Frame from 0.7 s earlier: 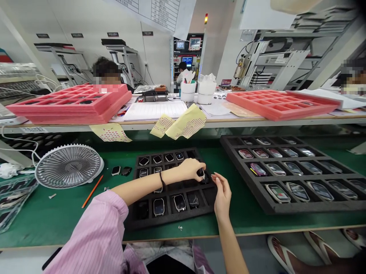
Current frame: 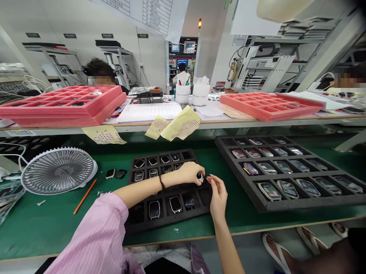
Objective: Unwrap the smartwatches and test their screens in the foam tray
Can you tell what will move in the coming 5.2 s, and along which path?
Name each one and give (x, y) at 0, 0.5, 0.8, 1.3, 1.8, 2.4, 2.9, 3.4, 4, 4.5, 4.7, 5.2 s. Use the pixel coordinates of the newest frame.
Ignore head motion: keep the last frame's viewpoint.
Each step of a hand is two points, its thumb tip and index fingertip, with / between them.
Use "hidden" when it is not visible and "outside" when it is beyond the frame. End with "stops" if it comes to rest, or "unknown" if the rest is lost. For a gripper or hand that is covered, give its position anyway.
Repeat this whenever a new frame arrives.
silver smartwatch: (200, 176) (193, 182) (188, 185) (180, 192) (166, 193) (148, 194) (148, 194) (148, 194) (144, 203) (146, 201) (146, 200) (141, 206)
silver smartwatch: hidden hidden hidden hidden hidden (151, 196) (152, 196) (152, 196) (147, 202) (149, 201) (150, 201) (144, 208)
black smartwatch: (189, 202) hidden hidden hidden hidden (143, 201) (144, 201) (144, 199) (139, 199) (140, 201) (141, 202) (136, 210)
black smartwatch: hidden hidden hidden hidden hidden (136, 200) (138, 199) (138, 198) (132, 200) (133, 202) (133, 202) (128, 210)
left hand: (200, 184)/(203, 178) (190, 211)/(194, 201) (190, 210)/(196, 197) (179, 199)/(181, 186) (134, 215)/(139, 196) (111, 198)/(110, 197) (110, 197)/(110, 197) (114, 194)/(116, 197) (127, 202)/(123, 198) (128, 205)/(125, 199) (128, 205)/(128, 195) (122, 207)/(133, 196)
right hand: (213, 179)/(210, 176) (215, 181)/(213, 175) (217, 181)/(215, 175) (182, 188)/(182, 180) (123, 209)/(126, 196) (140, 187)/(132, 191) (141, 186)/(134, 190) (142, 186)/(134, 188) (134, 197)/(136, 187) unknown

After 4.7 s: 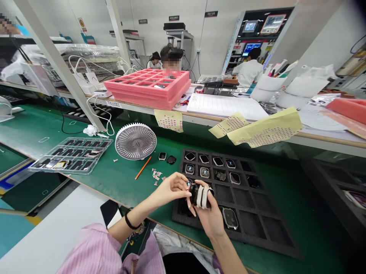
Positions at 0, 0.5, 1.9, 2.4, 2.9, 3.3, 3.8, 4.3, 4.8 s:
silver smartwatch: (200, 196) (194, 201) (197, 193) (199, 195) (205, 193) (200, 193) stops
black smartwatch: (192, 193) (186, 199) (192, 189) (198, 186) (203, 185) (199, 185) stops
black smartwatch: (196, 195) (190, 200) (194, 191) (198, 190) (204, 188) (199, 189) stops
left hand: (192, 196)/(188, 184) (185, 195)/(191, 186) (178, 179)/(180, 177) (191, 187)/(196, 183) (191, 197)/(198, 184) (190, 195)/(199, 188) (157, 176)/(154, 175) (174, 178)/(171, 177) (195, 184)/(198, 181)
right hand: (204, 190)/(196, 182) (198, 191)/(188, 187) (203, 189)/(197, 179) (204, 194)/(204, 181) (210, 194)/(210, 181) (203, 192)/(204, 180) (205, 185)/(203, 175) (204, 187)/(203, 176) (204, 188)/(204, 177)

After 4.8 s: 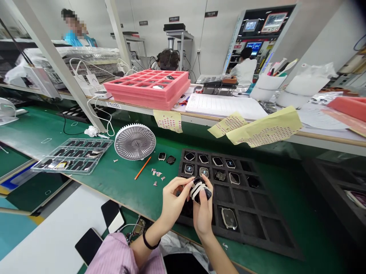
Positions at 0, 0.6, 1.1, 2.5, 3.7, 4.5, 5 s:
silver smartwatch: (202, 195) (205, 196) (202, 191) (186, 210) hidden (190, 202) (178, 187)
silver smartwatch: (197, 190) (201, 189) (198, 186) (182, 213) hidden (195, 202) (205, 194)
black smartwatch: (197, 183) (201, 182) (196, 182) (174, 214) hidden (202, 202) (216, 195)
black smartwatch: (197, 186) hidden hidden (178, 214) hidden (198, 202) (211, 194)
left hand: (192, 183)/(196, 181) (193, 192)/(199, 191) (158, 182)/(156, 180) (181, 207)/(184, 208) (185, 199)/(200, 186) (200, 212)/(203, 192) (193, 197)/(189, 178)
right hand: (202, 188)/(203, 177) (202, 190)/(206, 179) (200, 185)/(202, 175) (180, 195)/(171, 207) (187, 193)/(196, 173) (192, 204)/(189, 192) (202, 196)/(199, 186)

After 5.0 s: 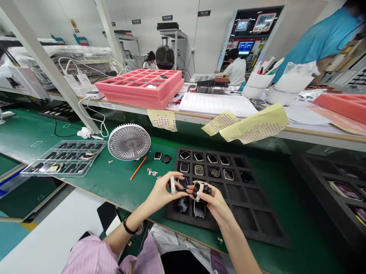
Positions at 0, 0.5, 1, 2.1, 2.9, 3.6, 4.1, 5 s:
silver smartwatch: (173, 185) (179, 183) (184, 177) (174, 173) (209, 180) (223, 184) (221, 185) (217, 187)
silver smartwatch: (200, 191) (201, 193) (203, 192) (203, 193) (245, 182) (242, 187) (243, 196) (271, 222)
black smartwatch: (209, 191) (210, 193) (211, 193) (212, 194) (256, 187) (255, 192) (259, 197) (260, 190)
black smartwatch: (205, 190) (206, 192) (207, 193) (207, 194) (250, 184) (247, 188) (249, 194) (239, 192)
left hand: (187, 194)/(184, 177) (180, 185)/(186, 179) (183, 180)/(189, 183) (177, 176)/(183, 177) (215, 183)/(218, 172) (223, 189)/(227, 181) (247, 210)/(256, 189) (283, 241)/(263, 212)
right hand: (197, 193)/(194, 184) (198, 194)/(198, 184) (200, 193)/(199, 184) (201, 194)/(200, 185) (239, 185)/(241, 174) (237, 189)/(239, 179) (242, 195)/(235, 185) (252, 182)/(251, 182)

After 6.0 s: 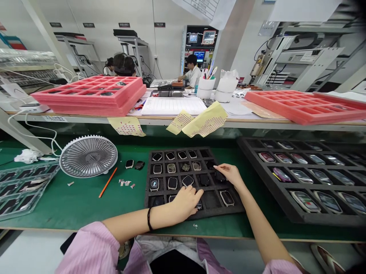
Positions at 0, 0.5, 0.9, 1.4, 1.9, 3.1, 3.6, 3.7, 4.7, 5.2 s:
large silver smartwatch: (198, 204) (189, 195) (177, 206) (161, 193) (155, 205) (159, 192) (160, 193) (160, 193) (161, 195) (161, 198)
large silver smartwatch: (172, 199) (170, 199) (168, 199) (165, 198) (156, 209) (157, 199) (159, 199) (158, 199) (159, 202) (160, 204)
left hand: (196, 211)/(202, 195) (191, 204)/(193, 188) (174, 212)/(182, 194) (165, 205)/(167, 185) (153, 213)/(163, 198) (160, 193)/(168, 186) (163, 192)/(169, 186) (162, 190)/(169, 187) (163, 189)/(170, 190) (164, 187)/(175, 191)
right hand: (213, 167)/(215, 172) (212, 172)/(212, 178) (199, 180)/(194, 175) (185, 189)/(180, 180) (184, 192)/(179, 185) (168, 204)/(162, 197) (172, 206)/(163, 200) (172, 206)/(163, 200) (170, 201)/(159, 190) (170, 205)/(160, 189)

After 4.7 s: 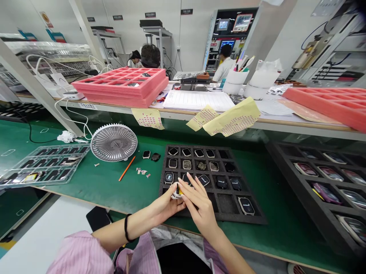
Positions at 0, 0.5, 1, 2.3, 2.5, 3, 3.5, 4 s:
large silver smartwatch: (177, 189) (178, 192) (179, 192) (178, 193) (178, 193) (190, 188) stops
large silver smartwatch: (176, 195) (176, 197) (177, 198) hidden hidden (186, 189) stops
left hand: (178, 182)/(185, 184) (179, 181)/(190, 186) (182, 182)/(189, 189) (176, 199)/(187, 189) (175, 201)/(184, 185) (148, 177)/(149, 176) (160, 174)/(161, 177) (181, 183)/(178, 190)
right hand: (185, 196)/(177, 183) (185, 199)/(178, 183) (186, 197)/(180, 183) (178, 192)/(177, 179) (176, 187)/(174, 180) (189, 181)/(180, 179) (190, 180)/(181, 176) (189, 183)/(186, 172)

